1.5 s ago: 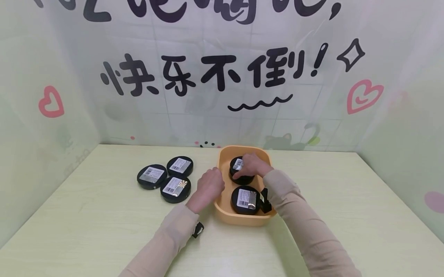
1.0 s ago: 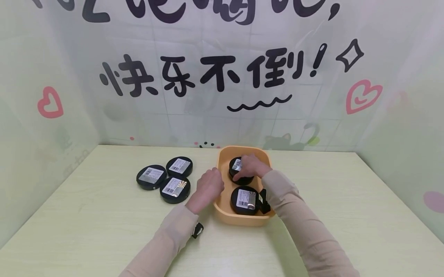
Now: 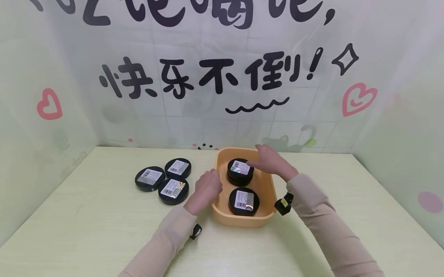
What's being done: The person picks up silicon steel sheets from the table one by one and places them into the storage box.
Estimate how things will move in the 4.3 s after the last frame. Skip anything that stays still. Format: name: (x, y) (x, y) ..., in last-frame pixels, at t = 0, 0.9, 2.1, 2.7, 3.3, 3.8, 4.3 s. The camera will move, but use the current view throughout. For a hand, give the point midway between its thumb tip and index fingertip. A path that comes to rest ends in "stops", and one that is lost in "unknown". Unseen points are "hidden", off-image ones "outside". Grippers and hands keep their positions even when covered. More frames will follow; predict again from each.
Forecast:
left hand: (210, 181) (210, 181) (210, 180) (200, 176) (174, 180) (175, 188) (176, 189)
right hand: (246, 154) (263, 172) (263, 179) stops

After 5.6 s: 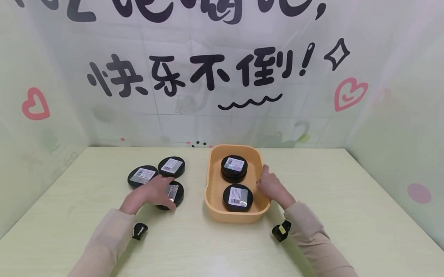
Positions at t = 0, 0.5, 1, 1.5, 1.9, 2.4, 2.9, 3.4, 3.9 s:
black round labeled disc: (169, 195) (173, 185) (188, 175) (208, 173) (226, 178) (234, 183) (238, 187) (238, 192) (239, 194)
left hand: (169, 193) (170, 183) (184, 173) (205, 172) (221, 178) (229, 182) (234, 186) (234, 190) (236, 192)

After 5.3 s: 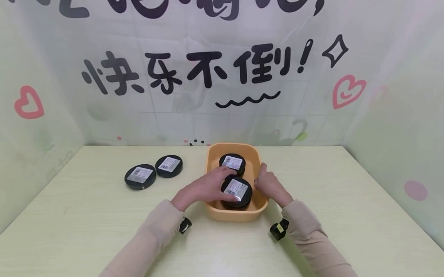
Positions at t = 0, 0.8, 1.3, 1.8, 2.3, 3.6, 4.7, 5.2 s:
black round labeled disc: (140, 176) (140, 176) (140, 176) (140, 176) (141, 179) (141, 179) (166, 160) (189, 155)
left hand: (230, 185) (182, 163) (155, 163) (147, 175) (139, 177) (140, 179) (163, 160) (185, 154)

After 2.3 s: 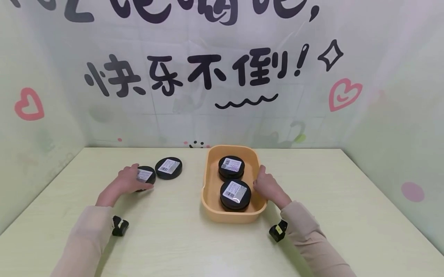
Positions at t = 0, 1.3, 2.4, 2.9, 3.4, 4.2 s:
black round labeled disc: (142, 178) (141, 178) (167, 158) (189, 154) (207, 153) (225, 151)
left hand: (139, 176) (141, 178) (163, 159) (185, 154) (203, 153) (222, 153)

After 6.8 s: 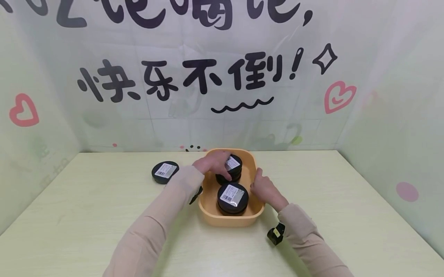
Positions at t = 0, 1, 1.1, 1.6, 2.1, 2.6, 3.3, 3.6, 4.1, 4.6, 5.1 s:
black round labeled disc: (165, 172) (165, 172) (165, 172) (165, 172) (165, 172) (166, 172) (167, 172) (168, 172) (167, 172) (170, 166) (179, 159)
left hand: (227, 165) (197, 146) (191, 147) (170, 154) (167, 166) (164, 171) (163, 173) (163, 173) (163, 173) (164, 166) (173, 159)

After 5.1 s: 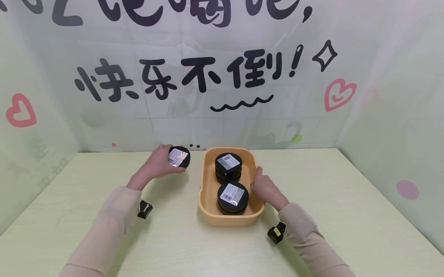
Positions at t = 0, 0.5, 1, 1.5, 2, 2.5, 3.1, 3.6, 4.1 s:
black round labeled disc: (178, 158) (194, 158) (208, 165) (222, 177) (229, 186) (232, 191) stops
left hand: (172, 158) (188, 158) (204, 166) (218, 178) (225, 186) (228, 191) stops

